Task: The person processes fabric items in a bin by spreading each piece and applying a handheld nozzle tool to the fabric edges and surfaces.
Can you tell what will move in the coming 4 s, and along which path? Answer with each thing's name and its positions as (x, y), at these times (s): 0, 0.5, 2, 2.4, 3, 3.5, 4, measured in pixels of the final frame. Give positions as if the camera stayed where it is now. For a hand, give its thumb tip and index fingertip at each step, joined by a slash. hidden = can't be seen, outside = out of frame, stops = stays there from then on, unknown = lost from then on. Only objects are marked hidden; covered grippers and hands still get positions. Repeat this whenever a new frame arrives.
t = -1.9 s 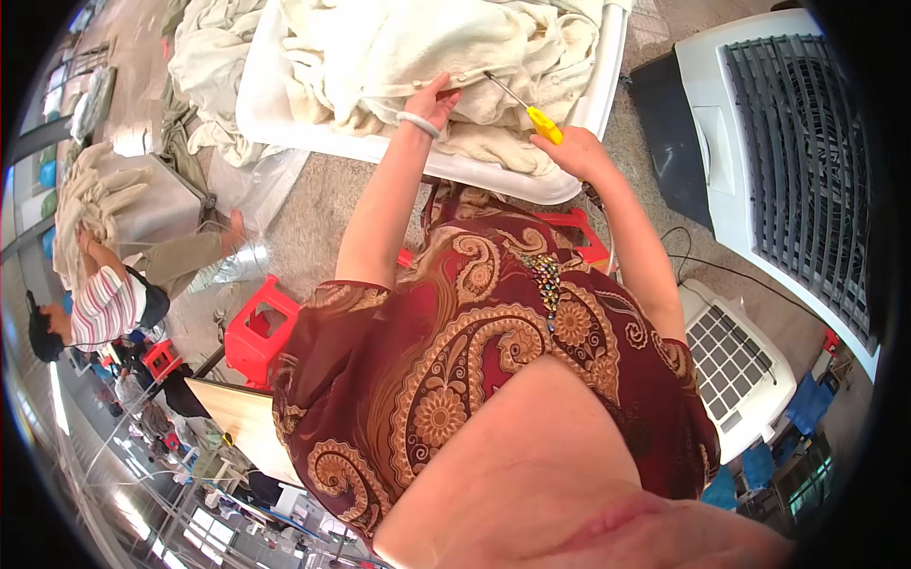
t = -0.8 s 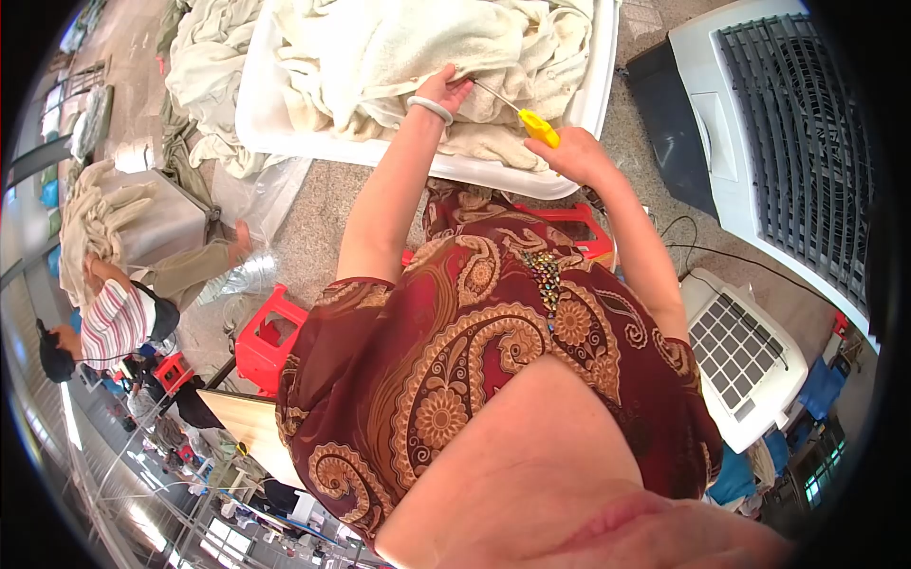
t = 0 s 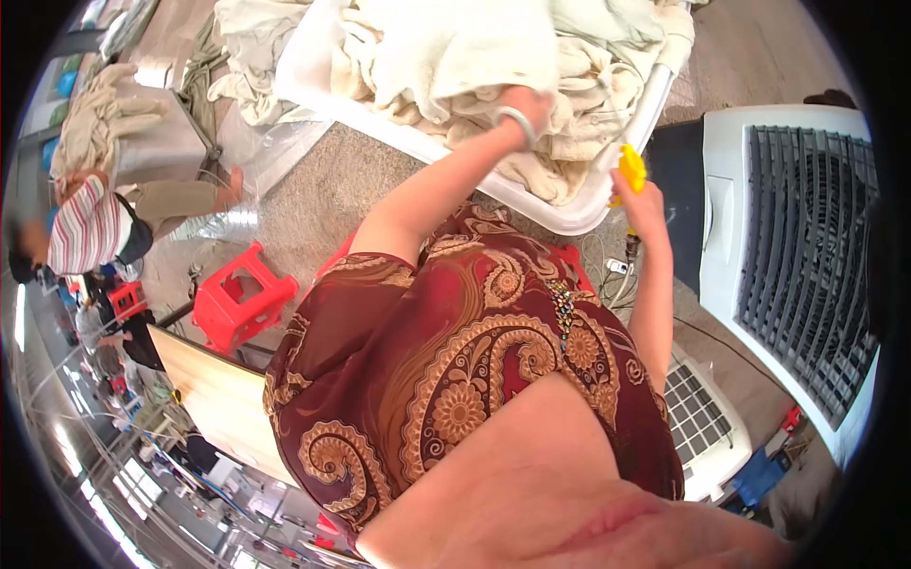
yellow air blow gun with metal nozzle: (632, 169) (643, 165) hidden (661, 181) (663, 197) (654, 179) (645, 189)
cream knit garment: (477, 50) (493, 82) hidden (529, 28) (557, 38) stops
left hand: (547, 97)/(542, 105) (405, 56)/(387, 59) unknown

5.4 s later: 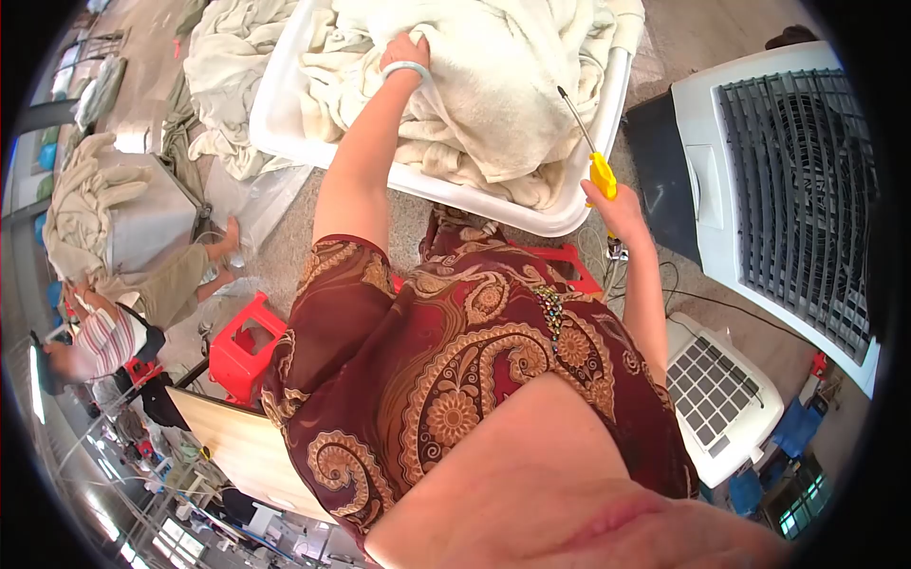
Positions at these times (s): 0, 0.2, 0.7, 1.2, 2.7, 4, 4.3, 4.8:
yellow air blow gun with metal nozzle: (602, 175) (604, 167) (589, 151) hidden (574, 163) (596, 171) (573, 131) (575, 115)
cream knit garment: (491, 78) (503, 85) (505, 86) hidden (546, 95) (544, 84) (544, 77) (549, 79)
left hand: (419, 41)/(403, 38) (418, 7)/(419, 16) (439, 54)/(433, 65) unknown
right hand: (585, 184)/(596, 198) (585, 175)/(596, 192) (570, 157)/(584, 174) unknown

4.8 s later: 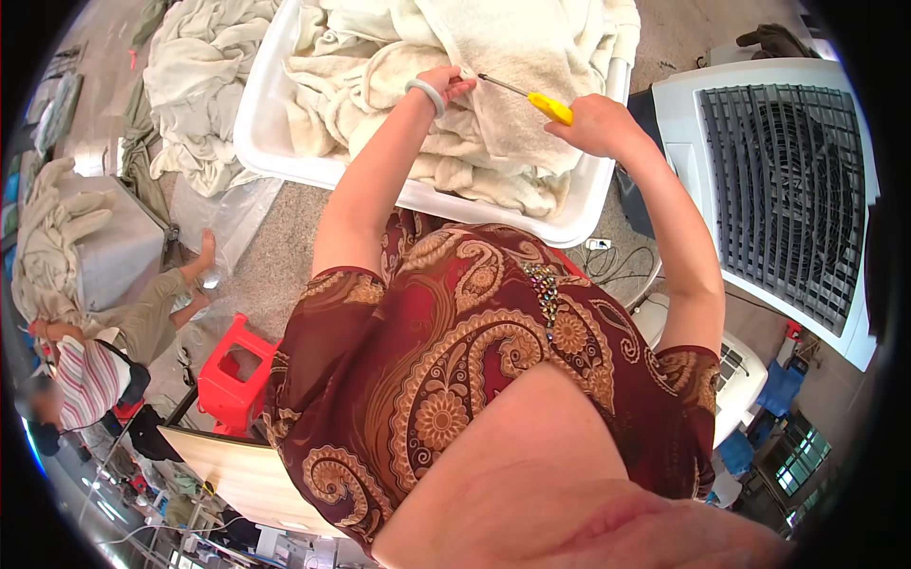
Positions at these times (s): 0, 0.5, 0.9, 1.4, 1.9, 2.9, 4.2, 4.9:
yellow air blow gun with metal nozzle: (551, 108) (575, 118) (604, 142) (562, 146) (519, 118) hidden (523, 116) (475, 84)
cream knit garment: (520, 71) (512, 66) (492, 76) (493, 78) (489, 68) (491, 64) (489, 62) (493, 51)
left hand: (458, 66)/(461, 73) (475, 67)/(477, 73) (528, 130)/(531, 134) (430, 81)/(444, 94) (418, 83)/(430, 83) (419, 85)/(432, 84) (446, 99)/(448, 101) (393, 71)/(400, 74)
right hand: (553, 131)/(585, 132) (568, 137)/(595, 145) (592, 158)/(613, 170) (557, 164)/(584, 170) (526, 138)/(555, 136) unknown

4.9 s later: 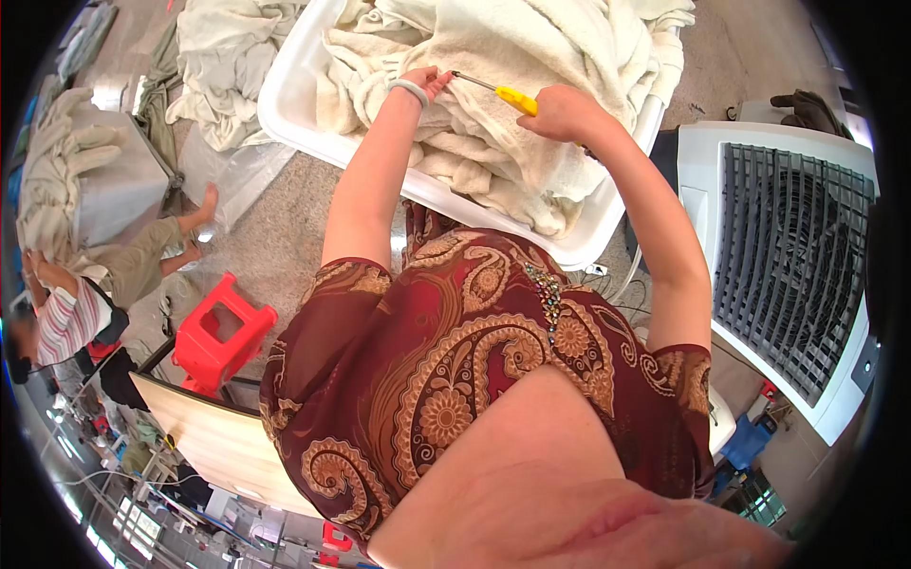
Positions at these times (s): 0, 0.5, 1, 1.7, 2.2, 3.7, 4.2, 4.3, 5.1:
yellow air blow gun with metal nozzle: (518, 101) (509, 93) (509, 90) (515, 93) (511, 92) (522, 106) (576, 165) (579, 175) (654, 215)
cream knit garment: (534, 68) (530, 62) (532, 63) (534, 62) (533, 58) (538, 73) (538, 97) (538, 98) (496, 53)
left hand: (431, 66)/(437, 71) (438, 73)/(441, 72) (427, 64)/(440, 68) (434, 65)/(444, 70) (440, 67)/(444, 73) (458, 84)/(459, 90) (456, 80)/(454, 94) (495, 109)/(480, 123) outside
right hand: (528, 122)/(551, 124) (524, 113)/(540, 112) (523, 110)/(542, 109) (527, 114)/(549, 115) (524, 114)/(546, 115) (535, 128)/(555, 127) (585, 187)/(604, 188) (587, 196)/(607, 197) (652, 233)/(652, 245)

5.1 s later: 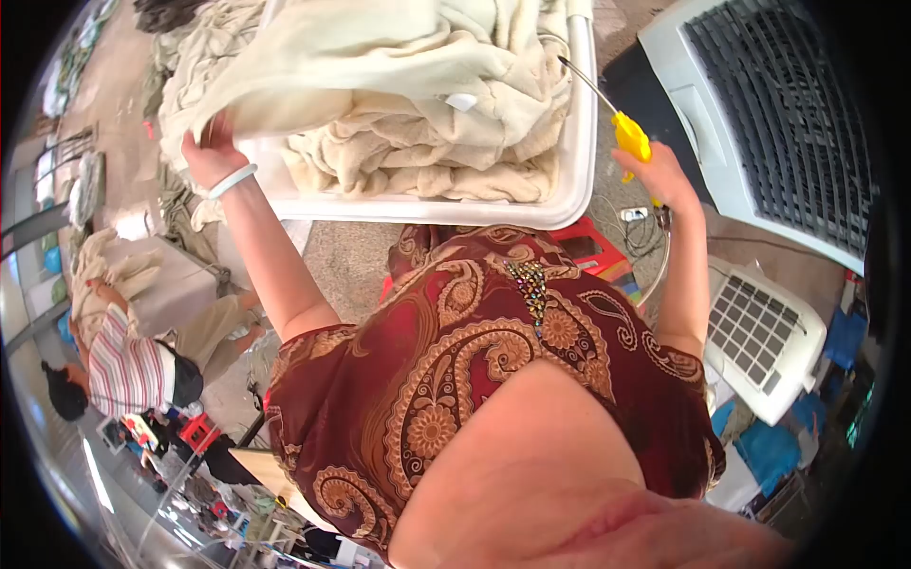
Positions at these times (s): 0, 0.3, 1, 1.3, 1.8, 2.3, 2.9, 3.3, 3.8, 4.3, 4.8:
yellow air blow gun with metal nozzle: (631, 138) (595, 133) (566, 130) (535, 119) (519, 114) (505, 132) (527, 141) (543, 161) (539, 140) (576, 140) (619, 191)
cream knit garment: (399, 64) (395, 75) (372, 75) (199, 244) (200, 291) (94, 30) hidden hidden hidden hidden hidden
cream knit garment: hidden hidden hidden hidden outside outside outside outside outside outside (454, 111)
left hand: (196, 125)/(208, 108) (240, 132)/(249, 126) (278, 133)/(277, 113) (143, 396)/(122, 367) (91, 301)/(91, 292) (136, 2)/(129, 1) outside outside outside (395, 78)/(390, 64) (406, 141)/(433, 154)
right hand: (633, 158)/(644, 170) (583, 154)/(598, 159) (555, 152)/(571, 151) (529, 141)/(544, 138) (521, 136)/(531, 134) (493, 149)/(504, 143) (505, 143)/(520, 154) (523, 158)/(538, 168) (519, 141)/(533, 149) (558, 147)/(566, 147) (604, 203)/(607, 197)

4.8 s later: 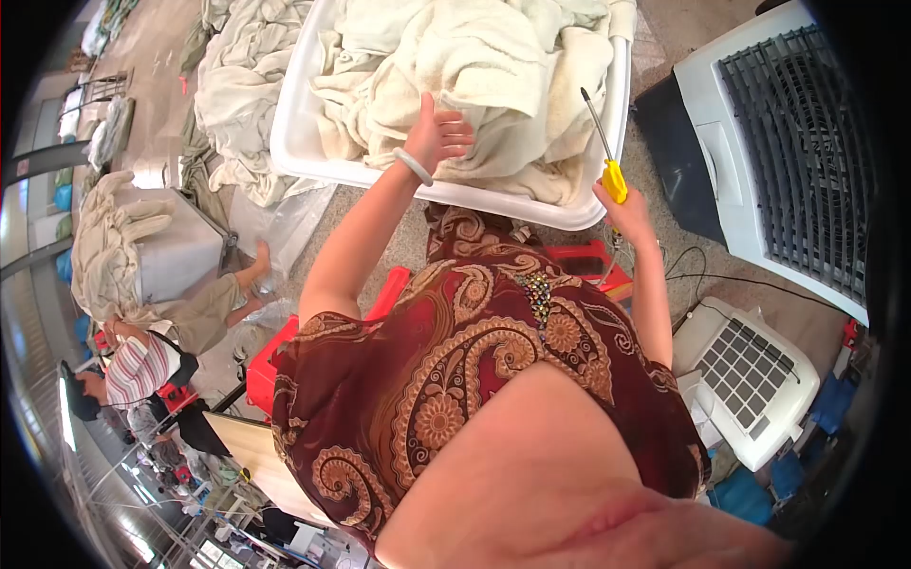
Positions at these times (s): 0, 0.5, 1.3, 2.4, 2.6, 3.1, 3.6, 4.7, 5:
yellow air blow gun with metal nozzle: (613, 181) (585, 162) (532, 125) (589, 137) (599, 140) (518, 141) (415, 145) (380, 132) (389, 144)
cream knit garment: (477, 78) (419, 64) (426, 80) (451, 68) (456, 66) (445, 84) (426, 77) (420, 71) (427, 78)
left hand: (432, 96)/(453, 115) outside (406, 128)/(408, 142) unknown
right hand: (596, 186)/(602, 186) (563, 165)/(573, 166) (511, 135)/(522, 134) unknown

